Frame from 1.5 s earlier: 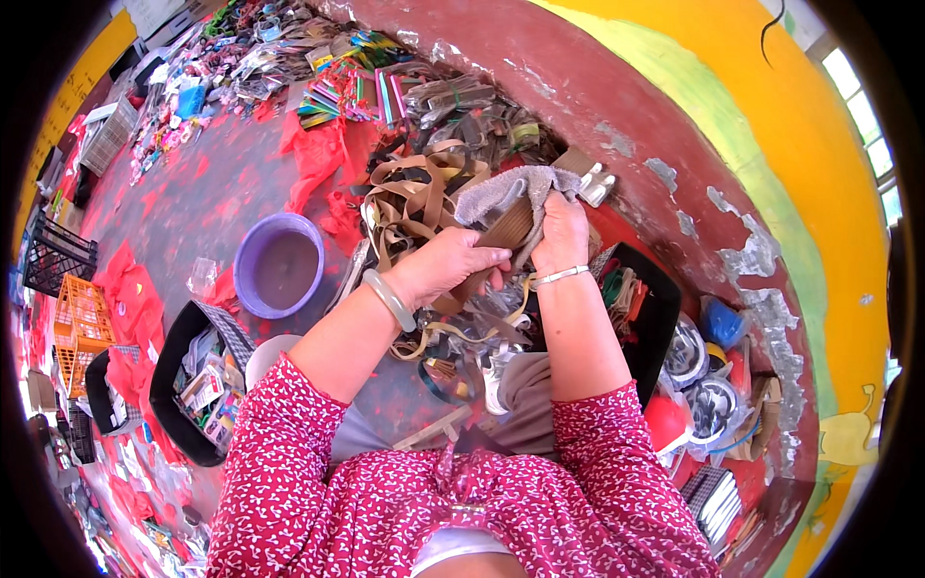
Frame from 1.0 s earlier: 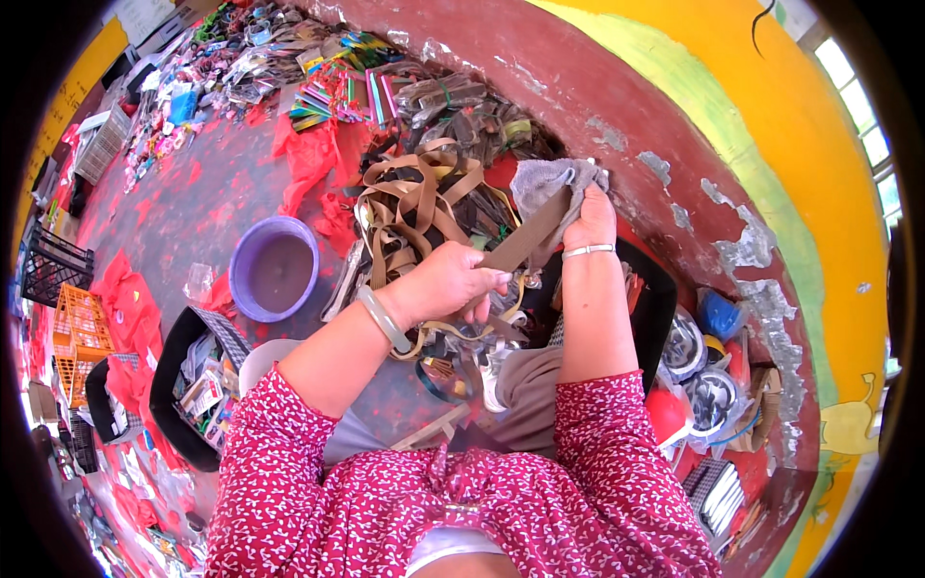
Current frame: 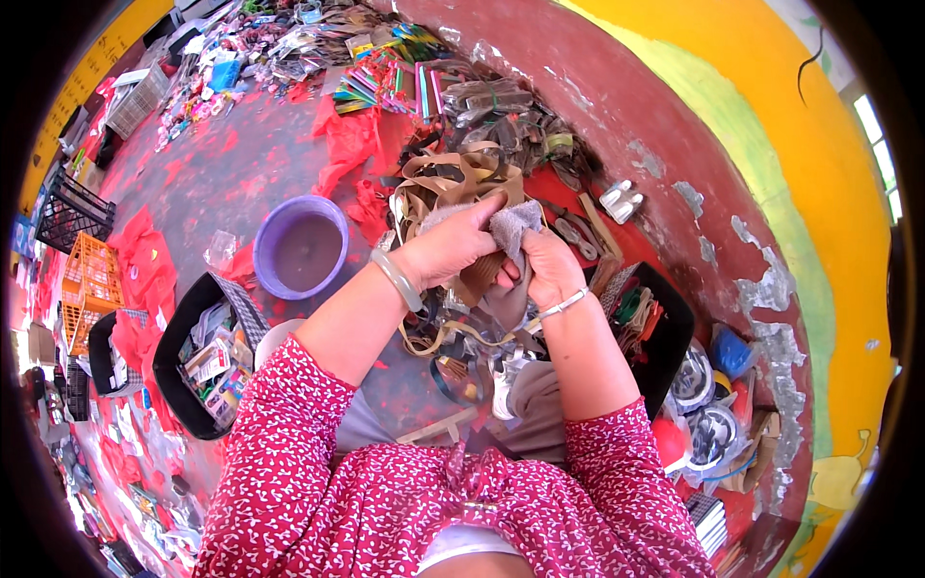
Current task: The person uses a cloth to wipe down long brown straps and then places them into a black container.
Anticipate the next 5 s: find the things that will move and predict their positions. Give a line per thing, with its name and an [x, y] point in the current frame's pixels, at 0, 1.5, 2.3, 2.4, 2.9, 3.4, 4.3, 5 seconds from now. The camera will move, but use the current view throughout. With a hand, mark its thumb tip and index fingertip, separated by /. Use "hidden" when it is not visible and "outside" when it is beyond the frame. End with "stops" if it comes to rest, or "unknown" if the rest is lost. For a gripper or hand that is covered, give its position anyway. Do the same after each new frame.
grey cloth: [512, 249] [610, 214] [579, 225] [552, 219] [492, 242] [545, 214] [617, 228] [511, 303]
dark brown ribbed strap: [487, 260] [568, 264] [459, 183] [458, 184] [484, 186] [526, 241] [464, 167] [396, 172]
left hand: [512, 236]/[515, 195] [531, 305]/[516, 317] [458, 187]/[474, 160] [464, 197]/[473, 158] [489, 242]/[492, 182] [528, 256]/[515, 271] [390, 184]/[403, 209] [390, 139]/[421, 139]
right hand: [511, 224]/[503, 226] [640, 206]/[637, 195] [617, 188]/[589, 186] [596, 181]/[558, 182] [499, 224]/[492, 209] [564, 201]/[558, 193] [644, 202]/[639, 195] [473, 228]/[487, 189]

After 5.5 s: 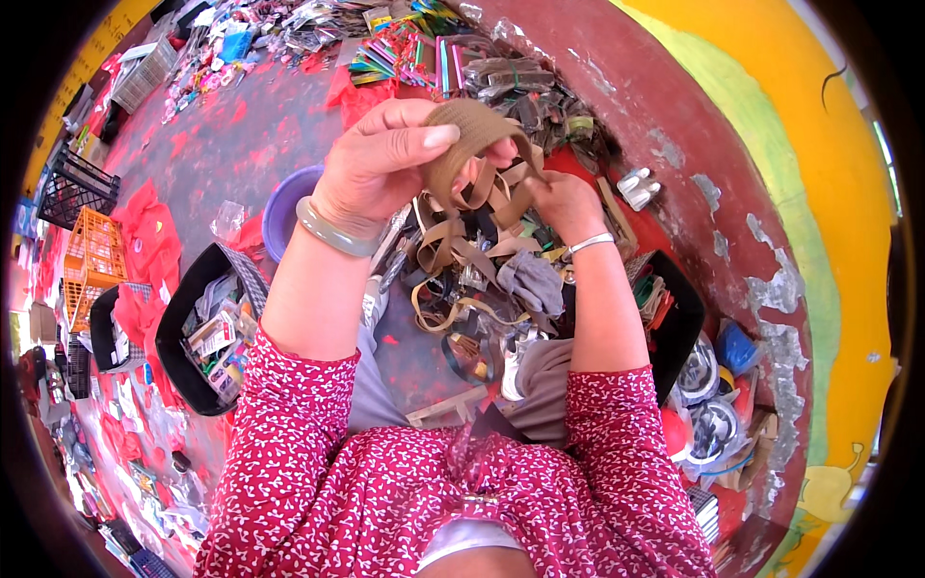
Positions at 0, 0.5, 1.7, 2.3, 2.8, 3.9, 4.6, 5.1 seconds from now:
dark brown ribbed strap: [474, 130] [567, 190] [519, 187] [537, 194] [488, 136] [533, 164] [541, 164] [554, 174]
left hand: [450, 141]/[499, 145] [529, 206]/[529, 188] [521, 166]/[536, 162] [536, 191]/[550, 185] [482, 113]/[502, 108] [513, 170]/[527, 145] [521, 183]/[537, 146] [532, 200]/[554, 162]
right hand: [534, 176]/[539, 173] [601, 143]/[607, 109] [557, 150]/[550, 139] [587, 146]/[571, 138] [528, 174]/[516, 147] [563, 154]/[556, 135] [579, 146]/[578, 141] [591, 144]/[591, 145]

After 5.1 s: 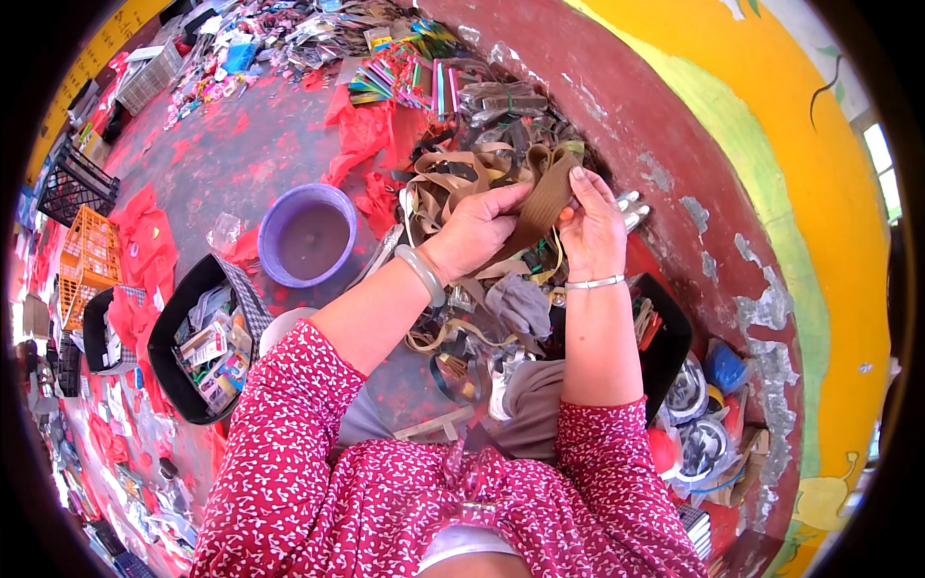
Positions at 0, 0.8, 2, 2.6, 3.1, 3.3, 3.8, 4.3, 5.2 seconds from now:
dark brown ribbed strap: [542, 199] [459, 141] [468, 187] [518, 185] [526, 185] [536, 186] [542, 182] [539, 198] [377, 111]
left hand: [520, 225]/[542, 188] [453, 127]/[468, 117] [440, 140]/[450, 133] [503, 178]/[516, 175] [508, 204]/[518, 179] [516, 206]/[526, 178] [520, 199]/[537, 170] [533, 214]/[547, 192] [350, 88]/[357, 76]
right hand: [579, 171]/[579, 172] [501, 197]/[488, 192] [500, 237]/[491, 215] [552, 184]/[547, 171] [574, 180]/[563, 168] [576, 173]/[565, 155] [569, 164]/[571, 145] [564, 162]/[577, 151] [465, 265]/[449, 251]

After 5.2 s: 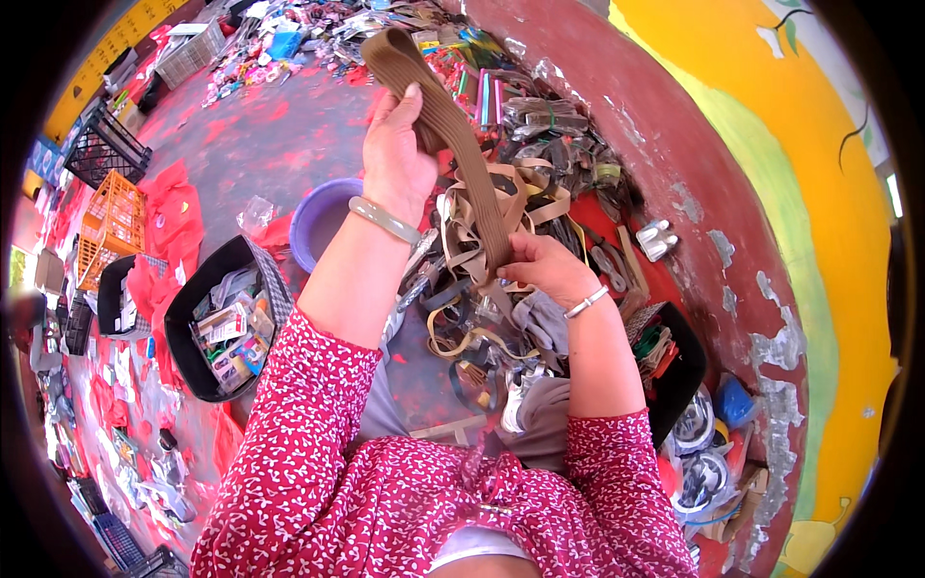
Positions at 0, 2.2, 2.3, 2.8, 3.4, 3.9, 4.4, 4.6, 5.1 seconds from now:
dark brown ribbed strap: [438, 116] [572, 209] [577, 203] [574, 201] [574, 201] [577, 217] [565, 211] [557, 215] [539, 201]
left hand: [415, 89]/[423, 78] [559, 227]/[568, 214] [563, 228]/[570, 217] [563, 223]/[570, 189] [564, 232]/[562, 187] [570, 247]/[578, 173] [563, 231]/[563, 179] [562, 213]/[564, 176] [548, 197]/[558, 178]
right hand: [505, 276]/[491, 261] [593, 205]/[603, 205] [591, 206]/[601, 206] [588, 203]/[587, 180] [590, 202]/[583, 177] [601, 213]/[589, 187] [572, 206]/[578, 178] [587, 199]/[569, 179] [561, 212]/[553, 197]

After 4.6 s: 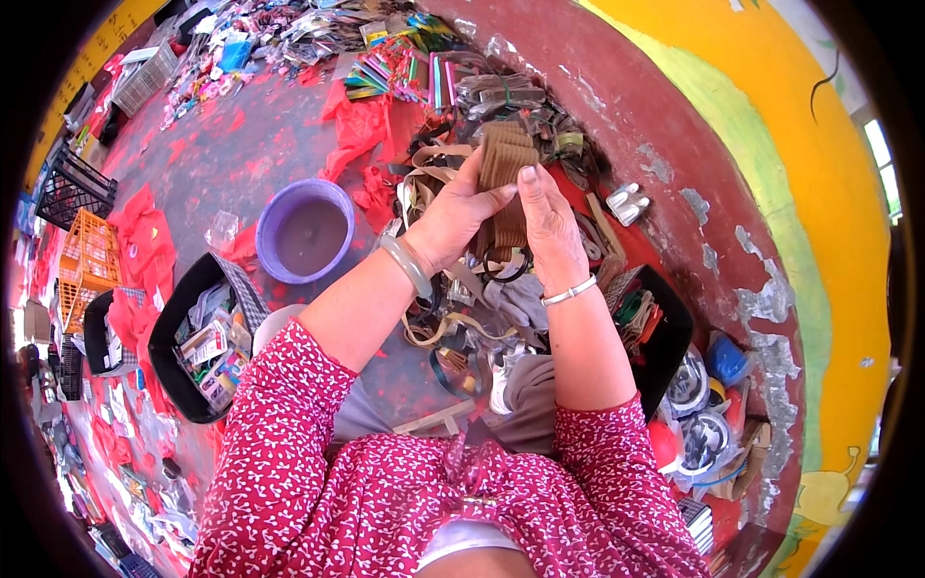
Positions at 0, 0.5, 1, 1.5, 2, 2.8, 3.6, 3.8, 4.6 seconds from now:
dark brown ribbed strap: [504, 188] [484, 176] [495, 168] [674, 353] [635, 363] [625, 352] stops
left hand: [510, 185]/[509, 147] [492, 171]/[503, 149] [483, 182]/[505, 163] [518, 218]/[528, 220] [500, 269]/[501, 270] [490, 301]/[493, 302] [486, 311]/[489, 312] stops
right hand: [532, 166]/[513, 149] [508, 184]/[500, 170] [497, 202]/[503, 197] [676, 351]/[675, 347] [628, 367]/[635, 374] [614, 360]/[629, 354] [606, 363]/[621, 361] [608, 365]/[624, 360] [617, 359]/[635, 360]

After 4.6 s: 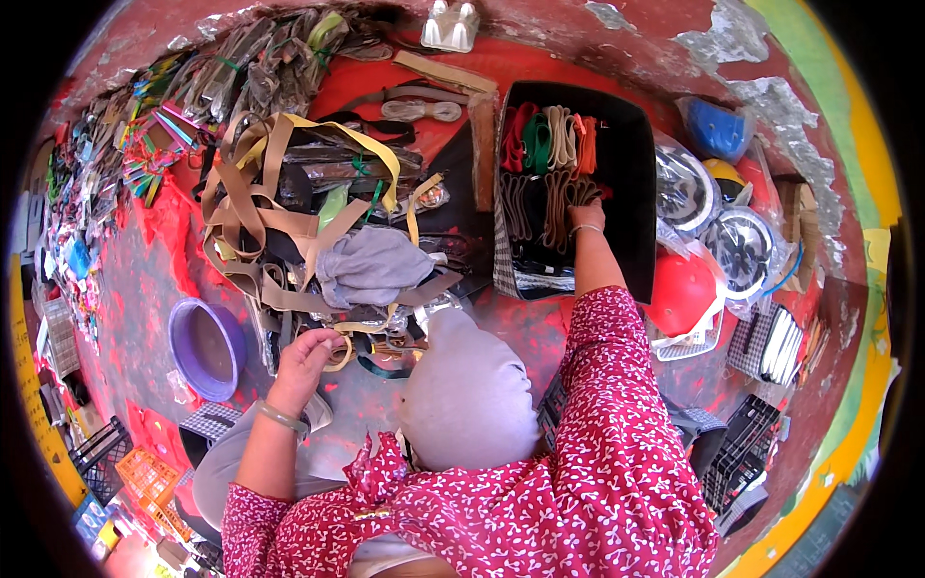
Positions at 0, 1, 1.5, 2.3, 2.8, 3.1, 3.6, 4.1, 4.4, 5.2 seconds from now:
grey cloth: [370, 266] [370, 266] [370, 266] [370, 266] [370, 266] [370, 266] [370, 266] [360, 271] [180, 278] [114, 420]
dark brown ribbed strap: [581, 194] [562, 182] hidden hidden hidden hidden hidden hidden hidden hidden
tan strap with metal rings: [263, 211] [263, 211] [255, 222] [184, 325] [172, 251] [167, 218] [161, 179] [158, 287] [157, 285] [239, 373]
left hand: [330, 343]/[338, 337] [226, 338]/[246, 350] [107, 371]/[109, 360] [110, 391]/[124, 383] [163, 437]/[172, 406] [118, 411]/[126, 385] [119, 422]/[113, 397] [116, 394]/[108, 355] [116, 384]/[115, 356] [195, 417]/[190, 386]
right hand: [574, 207]/[598, 193] [558, 154]/[567, 148] [261, 239]/[258, 228] [59, 372]/[67, 381] unknown

